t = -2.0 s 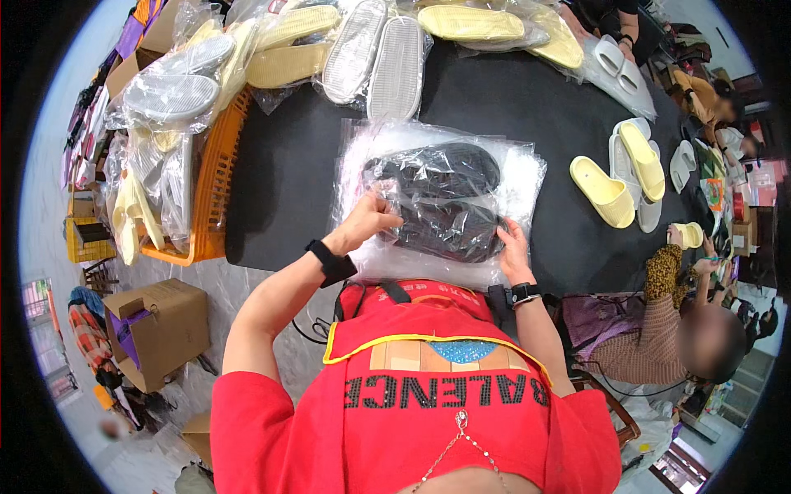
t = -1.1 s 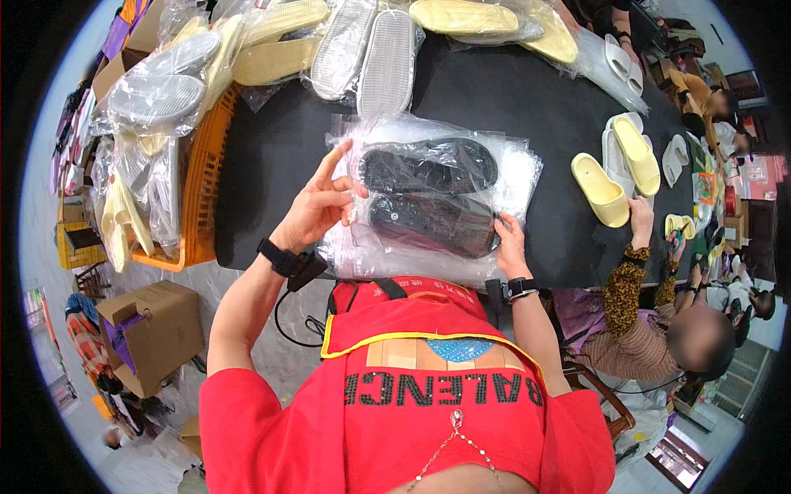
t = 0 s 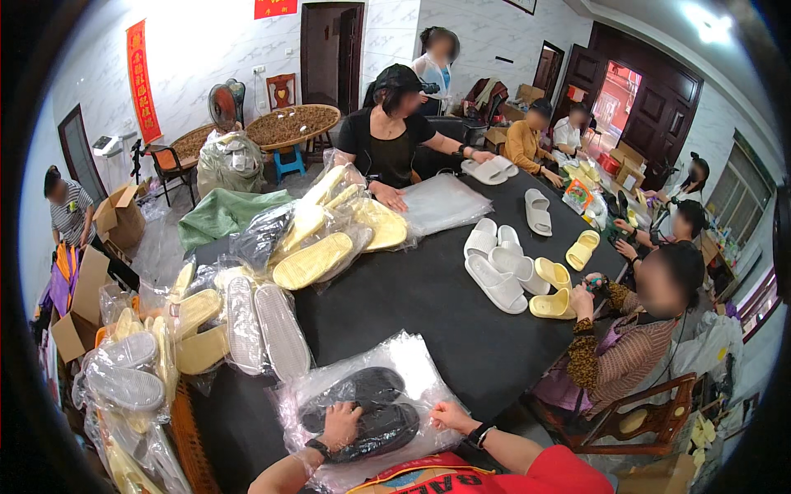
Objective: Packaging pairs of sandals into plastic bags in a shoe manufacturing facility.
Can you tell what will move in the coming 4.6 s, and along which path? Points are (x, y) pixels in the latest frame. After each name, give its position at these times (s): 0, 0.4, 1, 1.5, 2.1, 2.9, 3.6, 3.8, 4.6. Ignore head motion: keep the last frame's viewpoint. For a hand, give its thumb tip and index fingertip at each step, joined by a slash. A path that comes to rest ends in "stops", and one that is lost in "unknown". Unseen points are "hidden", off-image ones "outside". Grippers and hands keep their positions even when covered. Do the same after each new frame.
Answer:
pair of black sandals: (361, 414) (337, 424) (286, 448) (335, 399) (279, 412) (323, 380) (276, 443) (351, 450) (490, 273)
clear plastic bag: (368, 411) (370, 413) (369, 405) (403, 404) (375, 410) stops
left hand: (358, 424)/(361, 412) (323, 438)/(325, 419) (267, 458)/(268, 441) (315, 418)/(319, 400) (269, 422)/(262, 400) (319, 386)/(325, 374) (274, 453)/(276, 441) (347, 454)/(351, 444) (457, 292)/(470, 270)
right hand: (429, 412)/(430, 415) (414, 394)/(417, 397) (429, 361)/(431, 366) (436, 404)/(429, 393) (442, 394)/(439, 377) (422, 444)/(410, 416) (425, 447)/(410, 412) (417, 449)/(403, 411) (429, 433)/(424, 407)

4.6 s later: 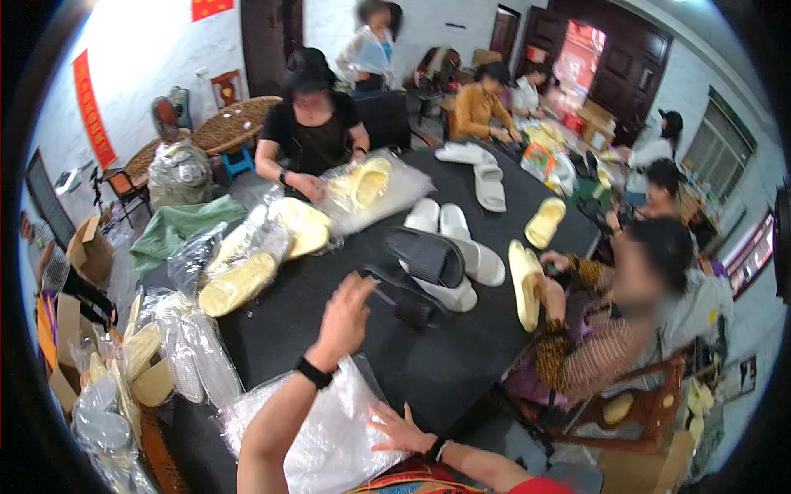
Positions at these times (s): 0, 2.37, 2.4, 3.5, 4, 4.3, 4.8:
pair of light gray sandals: hidden (191, 426) (208, 426) (309, 419) (327, 416) (308, 417) (306, 414)
clear plastic bag: hidden (188, 424) (200, 426) (307, 420) (319, 417) (306, 418) (309, 420)
left hand: (364, 309)/(373, 282) (223, 463)/(214, 445) (246, 466)/(239, 448) (282, 458)/(284, 443) (303, 433)/(293, 417) (270, 444)/(264, 429) (278, 437)/(271, 409)
right hand: (376, 449)/(369, 421) (371, 454)/(352, 436) (368, 451)/(351, 433) (366, 401)/(364, 403) (381, 391)/(381, 393) (372, 394)/(372, 395) (394, 407)/(396, 397)

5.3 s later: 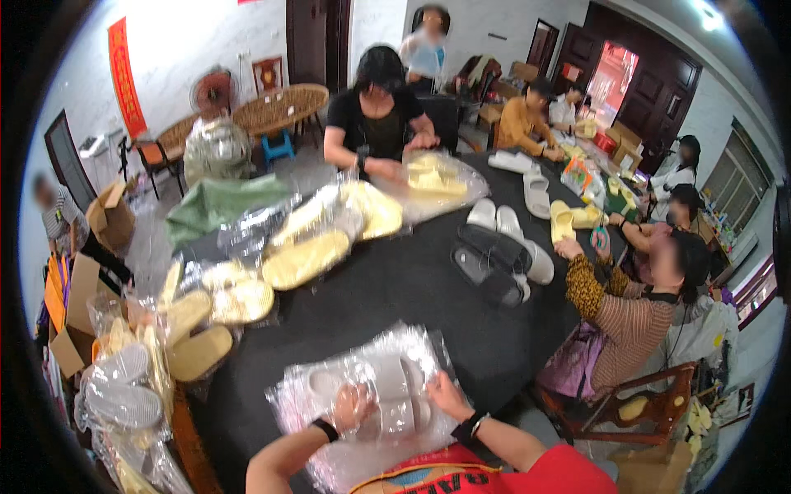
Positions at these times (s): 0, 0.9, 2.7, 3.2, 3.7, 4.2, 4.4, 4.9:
pair of light gray sandals: (368, 398) (310, 381) (389, 370) (350, 370) (266, 374) (478, 251) stops
left hand: (374, 409)/(370, 399) (301, 405)/(297, 400) (398, 372)/(394, 361) (351, 383)/(350, 377) (266, 376)/(267, 369) (414, 351)/(421, 329) (399, 433)/(401, 404) (345, 402)/(326, 370)
right hand: (430, 386)/(436, 377) (419, 374)/(417, 380) (431, 399)/(444, 371) (410, 424)/(410, 391) (413, 423)/(408, 390) (423, 433)/(416, 400) (425, 426)/(418, 393) (442, 407)/(448, 373)

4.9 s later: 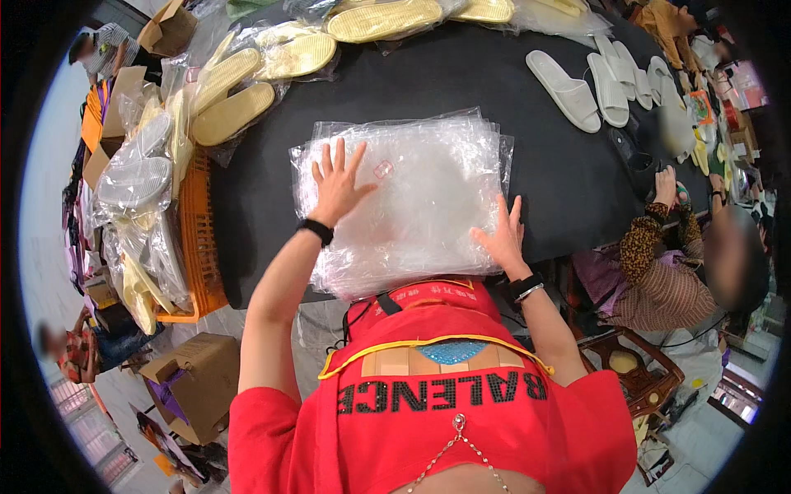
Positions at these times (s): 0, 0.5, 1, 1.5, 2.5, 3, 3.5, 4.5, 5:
pair of light gray sandals: (136, 170) (136, 170) (136, 170) (136, 170) (241, 93) (359, 199) (357, 200) (376, 195) (378, 192)
clear plastic bag: (405, 201) (388, 206) (386, 202) (386, 202) (386, 202) hidden hidden hidden hidden
clear plastic bag: (136, 170) (136, 170) (136, 170) (136, 170) (246, 97) (350, 201) (346, 200) (353, 206) (365, 202)
stack of clear plastic bags: (405, 204) (388, 209) stops
left hand: (375, 188)/(365, 146) (367, 164)/(354, 149) (393, 283)/(402, 242) (207, 185)/(177, 189) (184, 188)/(176, 147) (272, 189)/(281, 168) (274, 280)/(279, 277) (326, 244)/(334, 236) (361, 202)/(369, 187)
right hand: (475, 234)/(498, 199) (461, 221)/(493, 194) (434, 276)/(442, 231) (444, 271)/(451, 222) (432, 267)/(441, 223) (445, 244)/(447, 222) (435, 190)/(448, 180) (445, 196)/(445, 194) (449, 196)/(447, 204)

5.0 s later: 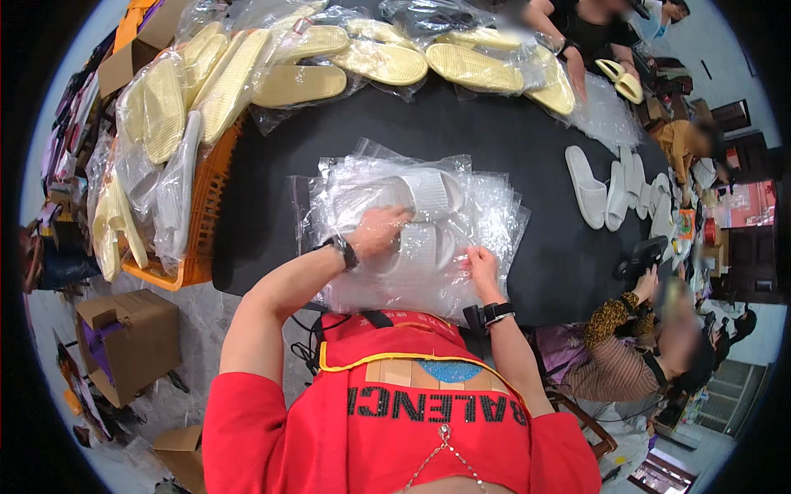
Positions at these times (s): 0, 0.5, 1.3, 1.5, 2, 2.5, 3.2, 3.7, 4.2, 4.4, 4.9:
pair of light gray sandals: (405, 222) (266, 207) (372, 158) (411, 216) (370, 187) (584, 203) (591, 205) stops
clear plastic bag: (395, 228) (408, 230) (430, 245) (430, 245) (430, 245) (430, 245) (432, 239) (417, 240) (423, 250) (420, 243) (400, 249)
stack of clear plastic bags: (414, 237) (414, 237) (414, 237) (414, 237) (414, 237) (414, 237) (423, 240) (419, 242) (419, 254) (416, 247) (397, 251)
left hand: (397, 229)/(410, 217) (253, 206)/(253, 196) (374, 156)/(381, 141) (409, 228)/(424, 213) (354, 191)/(361, 182) (570, 190)/(609, 188) (373, 214)/(360, 174) (380, 173)/(365, 126) (449, 207)/(439, 191) (446, 209)/(448, 190) (416, 210)/(410, 197)
right hand: (469, 248)/(464, 255) (485, 256)/(480, 267) (467, 276)/(465, 275) (463, 294)/(461, 282) (454, 292)/(462, 268) (446, 294)/(461, 267) (491, 283)/(496, 274) (482, 256)/(501, 236) (481, 252)/(503, 236) (478, 257)/(510, 248) (455, 250)/(455, 245)

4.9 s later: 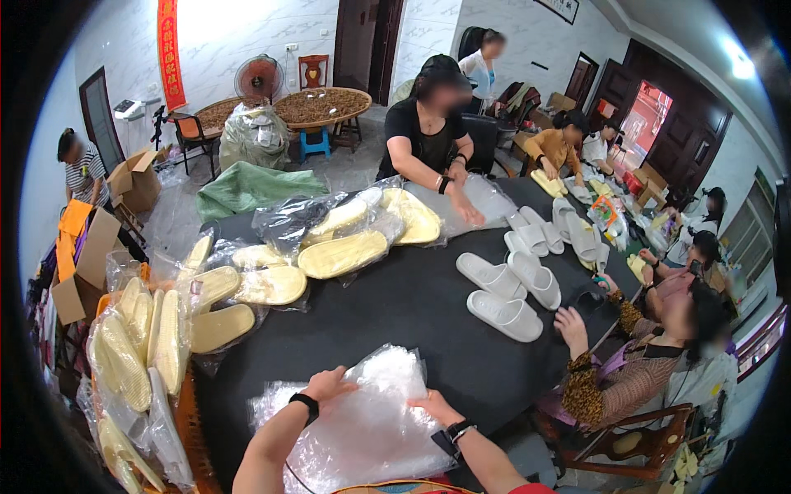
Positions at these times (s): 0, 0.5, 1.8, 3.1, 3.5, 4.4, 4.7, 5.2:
pair of light gray sandals: (167, 432) (167, 432) (204, 401) (324, 403) (317, 410) (347, 418) stops
clear plastic bag: (358, 426) (343, 424) (343, 424) hidden hidden hidden hidden hidden
clear plastic bag: (166, 432) (166, 432) (205, 405) (330, 409) (332, 417) (351, 417) stops
left hand: (357, 390)/(349, 381) (377, 476)/(385, 448) (201, 441)/(188, 407) (290, 367)/(278, 356) (268, 411)/(268, 414) (337, 424)/(356, 409) (362, 429)/(367, 417) (348, 432)/(357, 420)
right hand: (409, 401)/(408, 397) (420, 398)/(422, 386) (386, 450)/(378, 424) (397, 415)/(404, 397) (412, 383)/(412, 384) (407, 387)/(405, 388) (412, 373)/(410, 371) (299, 423)/(305, 403)

